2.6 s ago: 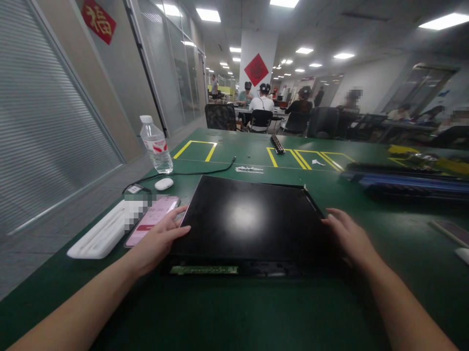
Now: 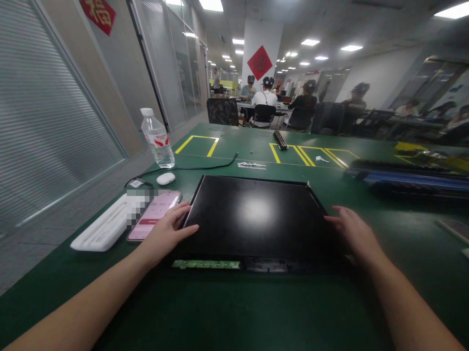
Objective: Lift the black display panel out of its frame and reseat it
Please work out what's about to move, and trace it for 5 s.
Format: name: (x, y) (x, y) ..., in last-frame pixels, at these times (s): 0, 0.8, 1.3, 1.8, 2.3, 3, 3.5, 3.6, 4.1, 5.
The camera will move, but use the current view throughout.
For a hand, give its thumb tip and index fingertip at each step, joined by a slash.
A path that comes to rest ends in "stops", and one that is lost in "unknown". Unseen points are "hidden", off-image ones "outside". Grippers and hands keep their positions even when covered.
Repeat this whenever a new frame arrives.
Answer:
left hand: (202, 225)/(199, 210) (200, 228)/(199, 213) (198, 226)/(198, 211) (193, 245)/(204, 223) (186, 253)/(205, 229) (187, 252)/(207, 234) (187, 251)/(207, 236) (187, 251)/(208, 236) (197, 243)/(205, 224) (182, 227)/(199, 213)
right hand: (339, 208)/(329, 209) (339, 209)/(328, 211) (339, 210)/(329, 213) (338, 211)/(329, 214) (338, 211)/(328, 213) (338, 212)/(328, 215) (338, 211)/(328, 214) (338, 211)/(328, 215) (337, 212)/(328, 214) (330, 220)/(326, 219)

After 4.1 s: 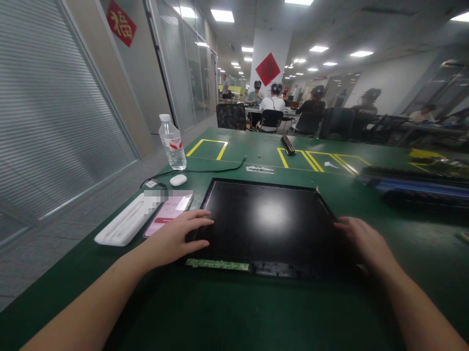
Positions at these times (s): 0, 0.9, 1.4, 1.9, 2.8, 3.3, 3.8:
left hand: (207, 243)/(215, 225) (193, 227)/(209, 214) (199, 226)/(210, 215) (210, 217)/(209, 207) (206, 216)/(204, 203) (201, 218)/(202, 196) (204, 216)/(200, 201)
right hand: (348, 219)/(337, 221) (341, 227)/(336, 225) stops

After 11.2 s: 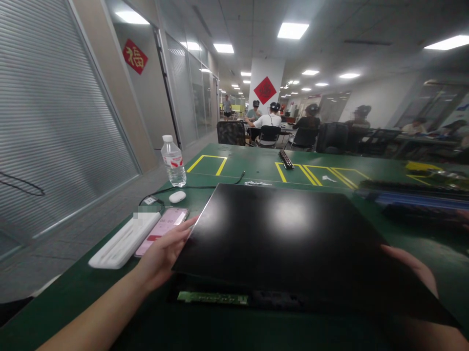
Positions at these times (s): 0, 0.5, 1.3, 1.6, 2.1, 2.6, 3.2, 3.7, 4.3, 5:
black display panel: (284, 239) (266, 238) (250, 227) (253, 229) (259, 237) stops
left hand: (193, 227)/(204, 219) (185, 225)/(194, 208) (184, 224)/(190, 205) (187, 226)/(193, 205) (199, 237)/(200, 215) (203, 241)/(202, 218) (201, 239)/(202, 219) (203, 241)/(202, 220) (205, 243)/(204, 219) (206, 238)/(205, 221)
right hand: (373, 253)/(385, 248) (349, 251)/(340, 237) (350, 243)/(343, 228) (349, 243)/(343, 232) (352, 243)/(349, 237) (351, 243)/(349, 237) (343, 244)/(343, 240) stops

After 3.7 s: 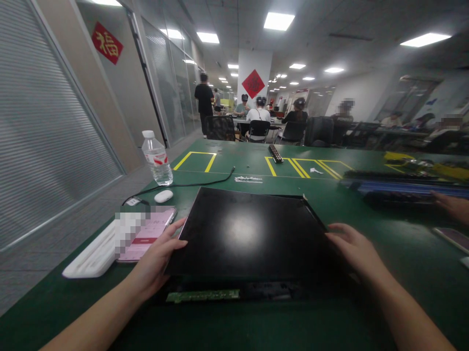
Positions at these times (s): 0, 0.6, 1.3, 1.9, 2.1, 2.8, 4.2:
left hand: (192, 240)/(191, 218) (194, 241)/(193, 217) (194, 236)/(194, 219) (191, 244)/(194, 226) (190, 245)/(194, 228) (192, 248)/(197, 229) (184, 285)/(209, 256)
right hand: (329, 234)/(327, 230) (329, 234)/(327, 231) (331, 235)/(328, 229) (338, 240)/(328, 228) (337, 240)/(328, 228) (335, 236)/(329, 229) (333, 236)/(328, 231)

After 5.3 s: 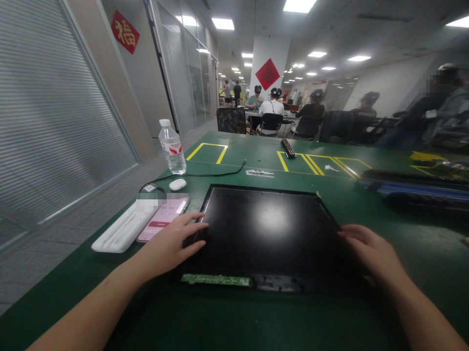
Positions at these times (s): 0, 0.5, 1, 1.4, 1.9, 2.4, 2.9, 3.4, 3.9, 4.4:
left hand: (205, 242)/(210, 228) (194, 235)/(202, 225) (192, 236)/(205, 225) (193, 235)/(203, 224) (193, 233)/(205, 218) (201, 222)/(199, 200) (199, 226)/(194, 208) (206, 221)/(196, 204) (204, 224)/(208, 213) (209, 233)/(211, 212)

